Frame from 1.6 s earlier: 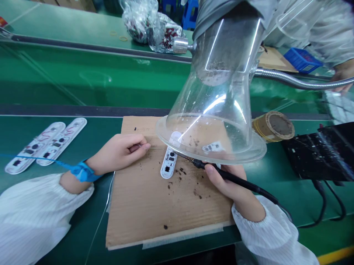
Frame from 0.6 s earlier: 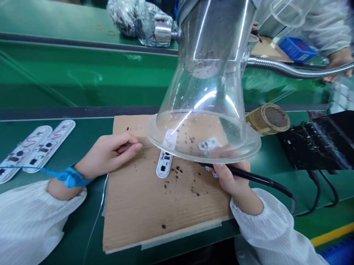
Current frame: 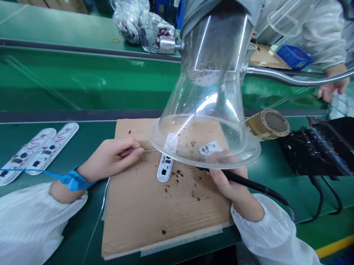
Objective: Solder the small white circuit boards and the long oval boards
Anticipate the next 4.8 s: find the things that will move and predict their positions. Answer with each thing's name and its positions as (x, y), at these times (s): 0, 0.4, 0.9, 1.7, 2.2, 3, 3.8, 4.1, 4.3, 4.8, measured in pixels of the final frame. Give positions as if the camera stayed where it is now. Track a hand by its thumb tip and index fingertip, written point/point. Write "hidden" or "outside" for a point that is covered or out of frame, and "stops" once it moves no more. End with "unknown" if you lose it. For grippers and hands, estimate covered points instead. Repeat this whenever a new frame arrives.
black soldering iron: (227, 174) (223, 176) (221, 176) stops
right hand: (209, 165)/(204, 167) (204, 166)/(200, 165) (200, 166)/(197, 165) (201, 166)/(198, 166) (199, 166)/(198, 165) (198, 166)/(197, 166) (198, 165)/(194, 163) (198, 165)/(196, 168) stops

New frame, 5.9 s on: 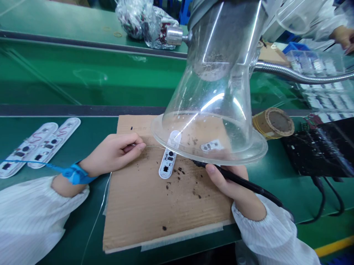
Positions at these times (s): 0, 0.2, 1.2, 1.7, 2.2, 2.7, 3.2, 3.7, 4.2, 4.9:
black soldering iron: (224, 173) (224, 173) (242, 183) (228, 185) (217, 180) (215, 180) (222, 180) (240, 181) (314, 169) (302, 168)
thin solder wire: (146, 146) (146, 146) (146, 148) (146, 148) (148, 148) (150, 149) (149, 148) (145, 148) (149, 154) hidden
right hand: (203, 163)/(199, 156) (205, 163)/(201, 156) (221, 172)/(220, 170) (208, 176)/(208, 173) (199, 169)/(201, 174) (196, 169)/(202, 178) (207, 172)/(205, 168) (218, 167)/(221, 162) (306, 161)/(304, 149) (298, 161)/(295, 146)

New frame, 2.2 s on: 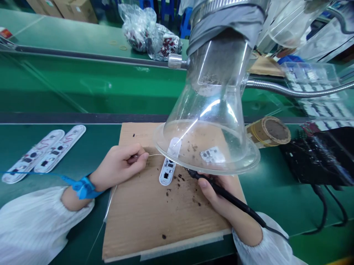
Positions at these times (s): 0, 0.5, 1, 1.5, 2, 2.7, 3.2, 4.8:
black soldering iron: (216, 188) (214, 187) (220, 187) (238, 188) (310, 177) (299, 176) (302, 184) hidden
long white oval board: (170, 161) (170, 161) (170, 161) (170, 161) (170, 161) (173, 159) (158, 150) (48, 75)
long white oval board: (61, 149) (61, 149) (61, 149) (61, 149) (61, 149) (61, 149) (61, 149) (81, 139)
left hand: (145, 154)/(135, 166) (146, 155)/(140, 166) (145, 153)/(138, 164) (145, 153)/(137, 155) (151, 158)/(147, 163) (166, 166)/(155, 163) (154, 150)/(147, 144) (85, 142)/(75, 141)
right hand: (198, 176)/(200, 181) (195, 176)/(201, 185) (205, 180)/(204, 175) (217, 174)/(220, 169) (302, 169)/(300, 157) (294, 169)/(291, 154) (296, 173)/(287, 158) unknown

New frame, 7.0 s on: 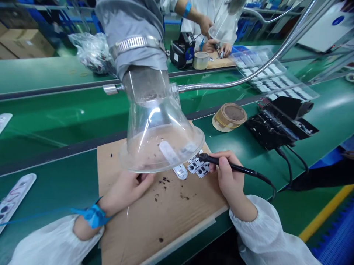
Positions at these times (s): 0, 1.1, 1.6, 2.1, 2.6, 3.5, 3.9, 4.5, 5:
black soldering iron: (224, 163) (217, 170) (217, 170) (220, 168) (215, 172) (214, 173) (218, 175) (238, 161) (236, 162)
thin solder wire: (130, 200) (130, 201) (129, 203) (129, 202) (128, 202) (129, 202) (129, 202) (168, 183) (167, 183)
left hand: (151, 170)/(149, 174) (149, 168)/(149, 170) (151, 167)/(151, 169) (148, 166)/(149, 169) (149, 165)/(147, 169) (150, 167)/(151, 169) (147, 168)/(149, 168) (173, 182)/(177, 173) (166, 179)/(172, 180)
right hand: (220, 156)/(211, 158) (205, 164)/(201, 164) (205, 164)/(200, 163) (210, 162)/(205, 162) (202, 167)/(198, 165) (200, 167)/(197, 166) (207, 169)/(202, 167) (236, 155)/(228, 155) (235, 157)/(227, 157)

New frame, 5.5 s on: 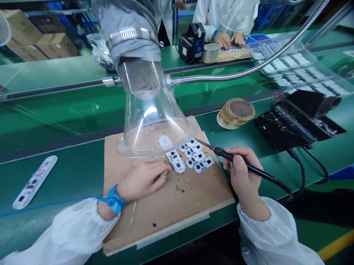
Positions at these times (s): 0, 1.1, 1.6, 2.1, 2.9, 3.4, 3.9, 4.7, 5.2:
black soldering iron: (235, 160) (242, 161) (241, 160) (242, 157) (240, 154) (239, 152) (235, 152) (235, 158) (211, 172)
thin solder wire: (164, 175) hidden hidden (172, 182) (134, 210) (117, 212) (118, 208) (121, 202) (140, 156)
long white oval board: (172, 154) (172, 154) (172, 154) (176, 155) (166, 153) (121, 91) stops
long white oval board: (35, 182) (35, 182) (35, 182) (35, 182) (35, 182) (35, 182) (96, 176) (154, 170) (155, 165)
right hand: (234, 154)/(227, 154) (236, 152)/(226, 149) (236, 153)/(227, 148) (238, 152)/(229, 146) (236, 150)/(229, 144) (237, 148)/(230, 143) (231, 151)/(224, 145) (228, 152)/(220, 148) (203, 164)/(198, 158)

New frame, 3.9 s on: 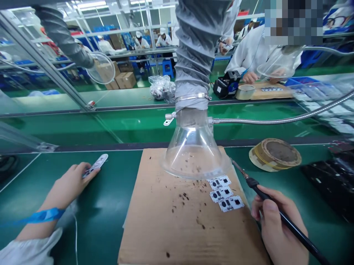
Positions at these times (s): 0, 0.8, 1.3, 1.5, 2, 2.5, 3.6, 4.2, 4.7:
black soldering iron: (271, 202) (272, 210) (240, 217) (233, 217) (222, 215) (225, 217) (215, 213) (233, 213) (236, 211)
thin solder wire: (136, 221) (143, 215) (166, 174) (167, 177) (168, 180) (167, 180) (167, 181) (167, 189) (172, 214)
long white oval board: (142, 180) (179, 193) (178, 188) stops
right hand: (266, 199)/(257, 189) (262, 199)/(251, 191) (230, 204)/(225, 195) (223, 208)/(218, 203) (210, 207)/(207, 202) (214, 209)/(211, 202) (204, 210)/(202, 201) (228, 205)/(221, 199) (232, 202)/(225, 196)

